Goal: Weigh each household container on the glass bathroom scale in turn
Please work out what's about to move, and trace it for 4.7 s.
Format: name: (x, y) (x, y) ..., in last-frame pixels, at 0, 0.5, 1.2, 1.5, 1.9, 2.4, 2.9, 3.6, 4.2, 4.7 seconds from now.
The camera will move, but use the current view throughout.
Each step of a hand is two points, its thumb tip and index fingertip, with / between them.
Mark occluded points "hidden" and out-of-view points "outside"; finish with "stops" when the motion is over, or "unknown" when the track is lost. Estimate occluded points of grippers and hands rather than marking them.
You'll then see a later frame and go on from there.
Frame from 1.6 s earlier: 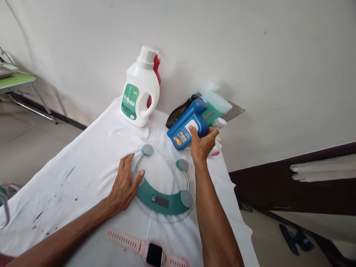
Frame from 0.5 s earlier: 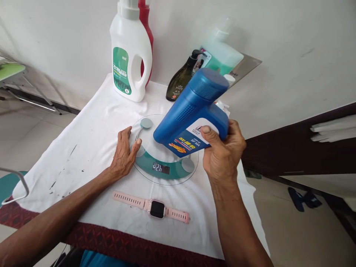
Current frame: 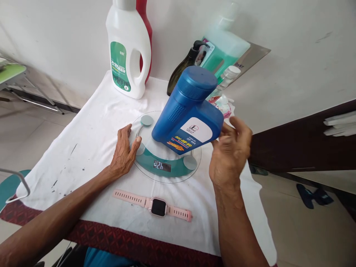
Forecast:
blue plastic bottle: (186, 115) (186, 115) (185, 124) (185, 114) (162, 69) stops
dark olive pump bottle: (181, 68) (181, 68) (181, 68) (181, 68) (181, 68) (181, 68) (181, 75) (193, 119) (192, 121) (195, 117)
right hand: (221, 136)/(221, 126) (231, 146)/(215, 149) (186, 126)/(201, 114) (190, 105)/(205, 102) (162, 61)/(176, 63) (166, 63)/(184, 60) (180, 56)/(191, 51) (195, 96)/(197, 100) (199, 120)/(204, 107) (235, 156)/(222, 155)

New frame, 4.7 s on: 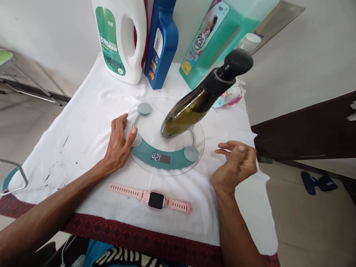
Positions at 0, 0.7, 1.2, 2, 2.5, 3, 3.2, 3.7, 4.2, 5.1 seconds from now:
dark olive pump bottle: (197, 102) (191, 109) (126, 48) (104, 61) (108, 54) stops
pack of wet wipes: (229, 96) (229, 96) (229, 96) (229, 96) (236, 84) (245, 94) (250, 99) (166, 124) (169, 125) (164, 122)
left hand: (135, 128)/(129, 116) (133, 129)/(127, 116) (132, 132)/(125, 116) (132, 130)/(125, 116) (134, 129)/(126, 115) (134, 128)/(126, 114) (134, 129)/(127, 115) (133, 129)/(128, 115) (135, 130)/(130, 116) (142, 162)/(127, 135)
right hand: (243, 146)/(228, 145) (187, 110)/(216, 83) outside (99, 41)/(121, 28) (215, 92)/(253, 76) unknown

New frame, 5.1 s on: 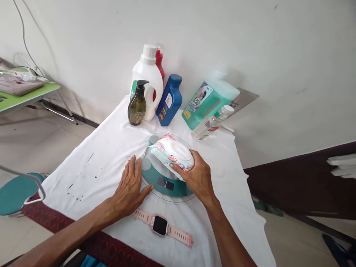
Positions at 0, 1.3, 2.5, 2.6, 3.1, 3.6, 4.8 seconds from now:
pack of wet wipes: (172, 153) (124, 127) stops
clear bottle with white cap: (211, 124) (212, 122) (182, 144) (182, 144) (182, 144) (181, 145) (153, 110)
left hand: (151, 183)/(142, 158) (153, 189)/(144, 160) (156, 193)/(143, 159) (156, 193)/(143, 159) unknown
right hand: (170, 162)/(182, 151) (207, 116)/(220, 118) (192, 159)/(207, 145) (216, 168)/(221, 163) (223, 178)/(221, 181) (180, 156)/(198, 142) (162, 106)/(181, 96)

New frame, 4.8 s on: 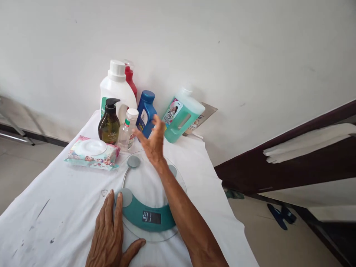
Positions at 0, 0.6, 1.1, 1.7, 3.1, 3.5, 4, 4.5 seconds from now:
translucent green detergent jug: (182, 116) (183, 117) (214, 144) (185, 157) (185, 154) (184, 158) (179, 163) (136, 162)
left hand: (135, 229)/(121, 197) (135, 231)/(122, 196) (136, 232)/(121, 197) (139, 235)/(121, 195) (138, 235)/(123, 197) (138, 235)/(121, 198) (141, 243)/(130, 202) outside
right hand: (137, 127)/(156, 115) (185, 108)/(189, 118) (218, 148)/(226, 163) (192, 167)/(197, 177) (215, 188)/(202, 171) (199, 170)/(201, 178) (191, 169)/(198, 182) (148, 199)/(166, 208)

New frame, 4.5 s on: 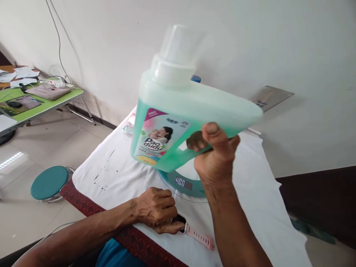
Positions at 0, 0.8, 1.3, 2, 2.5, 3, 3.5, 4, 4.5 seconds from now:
translucent green detergent jug: (186, 115) (132, 119) (130, 114) stops
beige Rejoice conditioner tube: (270, 99) (270, 99) (270, 99) (264, 104) (257, 118) (225, 132) (224, 132) (224, 132) (228, 132)
left hand: (186, 226)/(168, 218) (184, 215)/(174, 216) (169, 178)/(170, 175) (168, 175)/(162, 152) (170, 177)/(164, 154) (170, 175)/(163, 155) (168, 173)/(163, 154) (168, 172)/(163, 154) (169, 177)/(172, 162)
right hand: (200, 120)/(208, 142) (141, 118)/(148, 116) (192, 117)/(211, 106) (252, 107)/(260, 108) (230, 130)/(237, 131) (211, 151)/(218, 143) (251, 179)/(239, 184) (244, 169)/(241, 170) (212, 133)/(220, 145)

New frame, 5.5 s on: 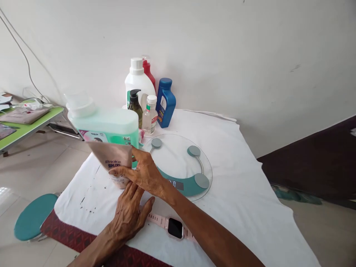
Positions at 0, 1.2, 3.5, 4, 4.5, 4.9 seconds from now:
blue plastic bottle: (165, 103) (165, 103) (165, 103) (165, 103) (166, 103) (180, 106)
clear bottle with white cap: (150, 116) (187, 112) (221, 103) (216, 99) (211, 95) (211, 95)
beige Rejoice conditioner tube: (114, 161) (118, 169) stops
left hand: (149, 196)/(151, 186) (155, 199)/(144, 170) unknown
right hand: (107, 171)/(118, 163) (176, 118)/(185, 112) (207, 107)/(221, 106) unknown

